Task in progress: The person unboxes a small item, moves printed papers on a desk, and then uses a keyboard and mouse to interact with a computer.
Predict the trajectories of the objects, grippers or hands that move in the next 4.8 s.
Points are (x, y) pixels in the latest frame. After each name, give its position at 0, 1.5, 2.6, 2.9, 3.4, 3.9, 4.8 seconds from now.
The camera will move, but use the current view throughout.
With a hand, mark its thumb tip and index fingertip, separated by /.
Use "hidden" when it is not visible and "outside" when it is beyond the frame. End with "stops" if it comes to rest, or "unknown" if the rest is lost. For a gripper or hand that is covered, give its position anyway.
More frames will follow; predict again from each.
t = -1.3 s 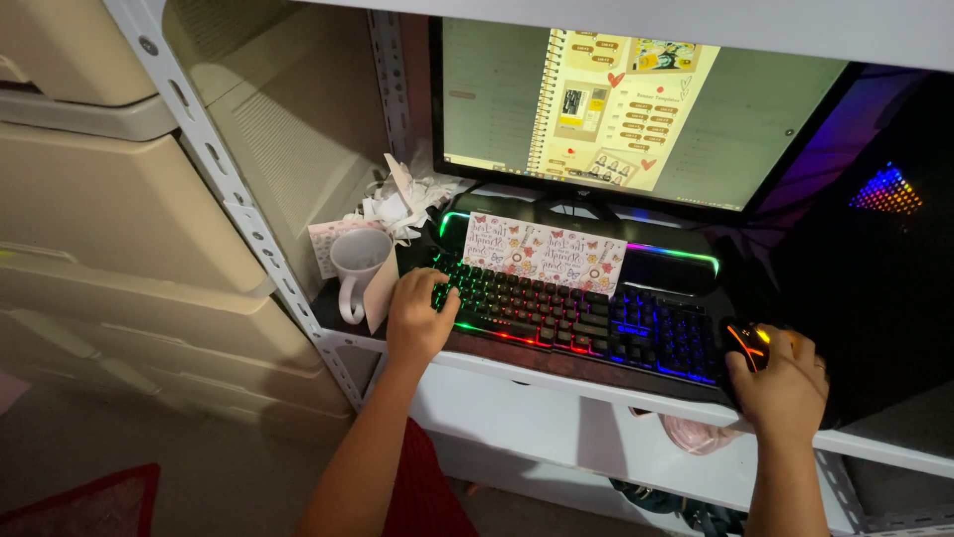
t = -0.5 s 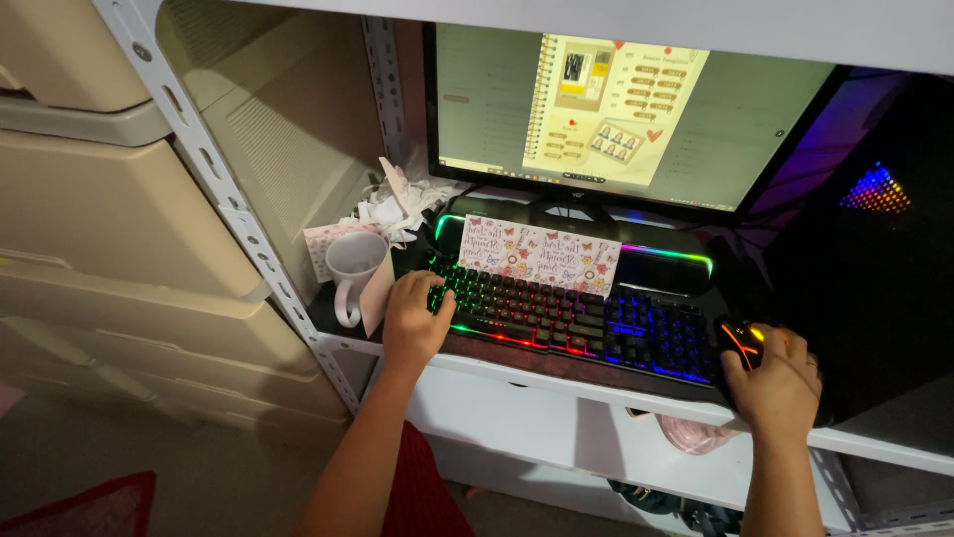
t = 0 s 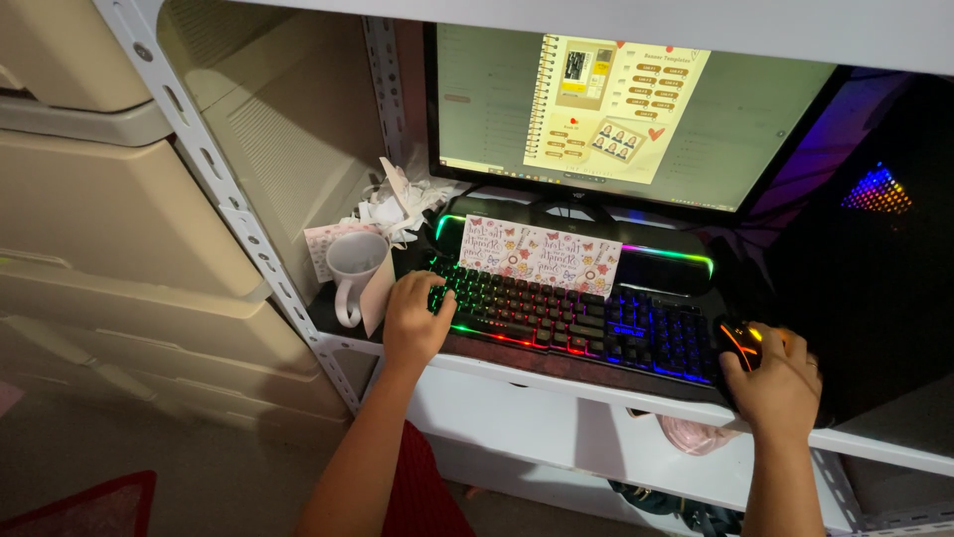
right hand: (731, 358)/(760, 327) (725, 357)/(739, 322) (726, 359)/(744, 325) (730, 361)/(749, 325) stops

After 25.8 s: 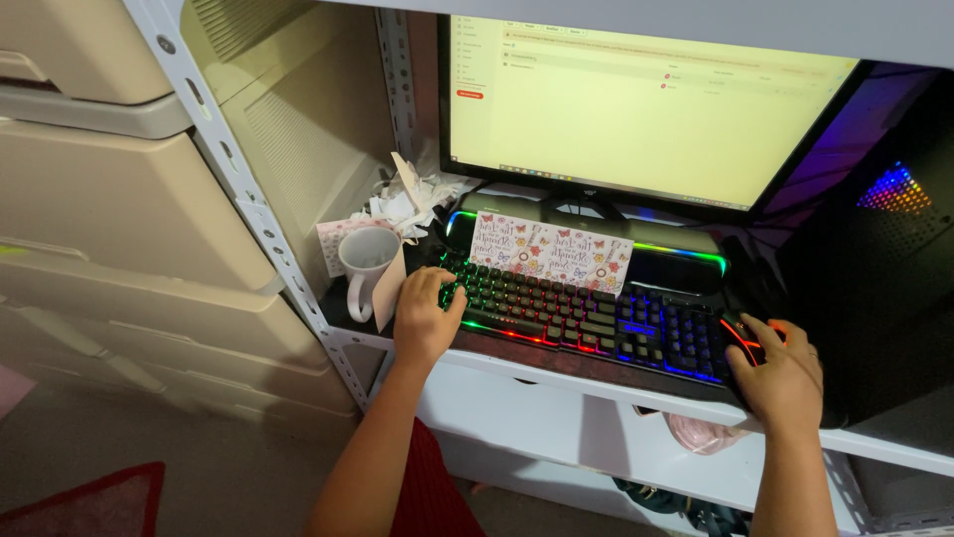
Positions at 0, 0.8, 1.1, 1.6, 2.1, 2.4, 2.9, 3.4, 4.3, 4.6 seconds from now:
right hand: (734, 352)/(748, 319) (735, 352)/(748, 319) (735, 352)/(750, 319) (734, 353)/(749, 319) (735, 354)/(751, 320) (735, 355)/(751, 322) (737, 353)/(753, 321) (735, 355)/(754, 320) (735, 355)/(754, 319) (744, 352)/(768, 316)

